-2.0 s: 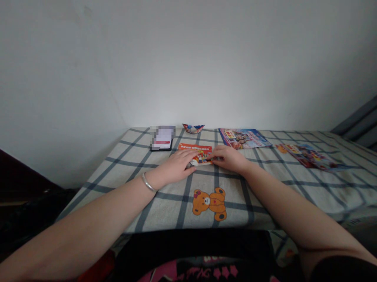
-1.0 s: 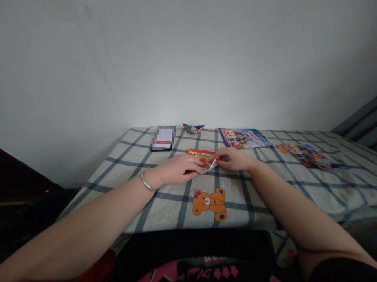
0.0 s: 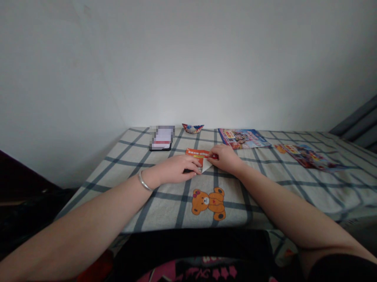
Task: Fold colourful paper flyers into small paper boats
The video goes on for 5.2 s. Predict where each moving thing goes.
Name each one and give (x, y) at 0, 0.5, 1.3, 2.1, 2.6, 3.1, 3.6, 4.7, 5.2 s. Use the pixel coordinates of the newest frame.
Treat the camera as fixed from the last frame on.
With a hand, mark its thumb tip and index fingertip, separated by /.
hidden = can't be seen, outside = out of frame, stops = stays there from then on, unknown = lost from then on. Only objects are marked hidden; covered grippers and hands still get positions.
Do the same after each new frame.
left hand: (193, 174)/(200, 177) (196, 174)/(204, 173) (197, 175)/(204, 173) (197, 173)/(202, 168) (197, 173)/(201, 169) (196, 174)/(201, 169) (196, 174)/(201, 170) (195, 168)/(199, 161) (191, 166)/(202, 169)
right hand: (208, 159)/(210, 160) (207, 158)/(209, 158) (209, 165)/(204, 161) (208, 161)/(204, 161) (208, 164)/(204, 166) (214, 160)/(209, 162) (222, 150)/(219, 152) (209, 164)/(205, 165) (216, 155)/(210, 153)

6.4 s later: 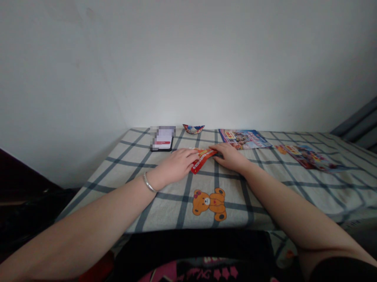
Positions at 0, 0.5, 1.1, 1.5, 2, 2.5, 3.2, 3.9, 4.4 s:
left hand: (193, 164)/(200, 159) (188, 162)/(199, 158) (191, 163)/(199, 161) (197, 173)/(200, 162) (197, 167)/(200, 163) (195, 163)/(198, 162) (197, 163)/(196, 163) (195, 160)/(193, 158) (194, 159)/(197, 155)
right hand: (215, 157)/(209, 149) (217, 155)/(210, 154) (211, 165)/(206, 167) (210, 164)/(208, 166) (210, 165)/(209, 166) (208, 164)/(205, 162) (212, 162)/(212, 162) (206, 159)/(208, 158) (206, 159)/(208, 157)

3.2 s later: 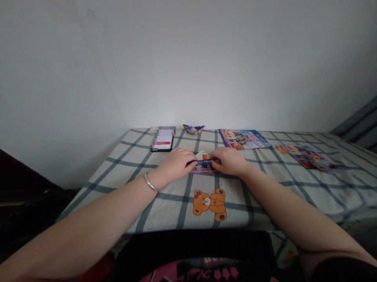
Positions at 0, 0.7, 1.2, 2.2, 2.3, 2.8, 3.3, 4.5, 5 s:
left hand: (197, 163)/(196, 163) (195, 160)/(194, 158) (194, 159)/(197, 155) (195, 159)/(202, 157) (195, 160)/(201, 158) (196, 161)/(202, 160) (194, 162)/(202, 164) stops
right hand: (212, 162)/(212, 162) (206, 159)/(208, 159) (206, 159)/(208, 157) (207, 158)/(208, 157) (207, 157)/(208, 156) (206, 163)/(204, 161) (206, 160)/(203, 159) (220, 159)/(216, 162) (229, 156)/(225, 158)

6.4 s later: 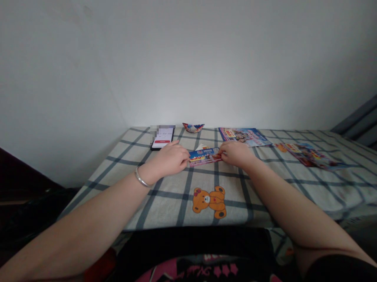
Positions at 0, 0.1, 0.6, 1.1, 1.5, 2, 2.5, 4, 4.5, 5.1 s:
partly folded colourful flyer with red border: (203, 155) (203, 155) (203, 155) (197, 160) (197, 161) (197, 162) (196, 165) (202, 152) (199, 156) (197, 156)
left hand: (187, 160)/(189, 163) (187, 160)/(188, 162) (187, 159)/(186, 162) (191, 160)/(191, 152) (192, 162)/(195, 156) (193, 163)/(196, 149) (193, 162)/(199, 150) (191, 153)/(198, 148) (190, 161)/(199, 161) (194, 169)/(199, 164)
right hand: (222, 153)/(220, 155) (224, 153)/(222, 154) (217, 152)/(216, 147) (211, 158)/(207, 156) (212, 158)/(207, 157) (211, 160)/(206, 159) (210, 161)/(204, 152) (214, 151)/(211, 153) (213, 157)/(210, 159) (216, 158)/(210, 161)

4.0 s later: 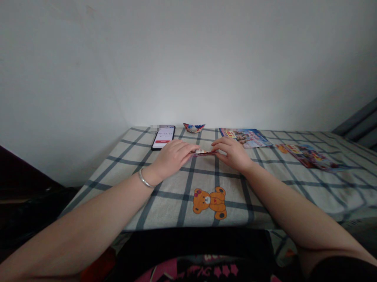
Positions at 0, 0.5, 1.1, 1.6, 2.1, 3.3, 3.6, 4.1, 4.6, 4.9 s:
partly folded colourful flyer with red border: (203, 153) (200, 156) (197, 156) stops
left hand: (192, 153)/(199, 149) (191, 161)/(200, 162) (195, 169)/(200, 164) (196, 171)/(198, 164) (195, 167)/(194, 164) (194, 165)/(193, 163) (194, 166)/(197, 164) (196, 167)/(203, 166) (196, 168)/(203, 166) (198, 170)/(205, 166)
right hand: (215, 152)/(212, 153) (214, 158)/(211, 160) (217, 158)/(211, 161) (217, 155)/(211, 153) (216, 157)/(209, 155) (212, 162)/(209, 162) (212, 163)/(209, 163) (209, 161)/(209, 161) stops

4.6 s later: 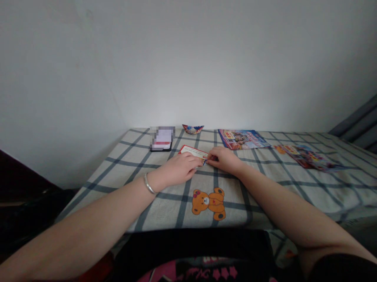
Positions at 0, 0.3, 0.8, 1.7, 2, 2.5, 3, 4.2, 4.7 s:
partly folded colourful flyer with red border: (196, 157) (195, 157) (196, 157) (196, 157) (196, 157) (196, 157) (199, 169) (201, 164) (200, 163)
left hand: (195, 169)/(202, 167) (196, 171)/(204, 167) (197, 171)/(202, 167) (197, 172)/(203, 167) (196, 172)/(201, 169) (195, 171)/(199, 168) (201, 182)/(203, 172) (196, 168)/(203, 161) (196, 166)/(196, 168)
right hand: (208, 162)/(209, 162) (209, 161)/(208, 161) (210, 162)/(205, 166) (217, 162)/(213, 165) (219, 161)/(214, 164) (218, 158)/(211, 155) (216, 160)/(206, 153) (212, 158)/(204, 150) (210, 159)/(204, 149)

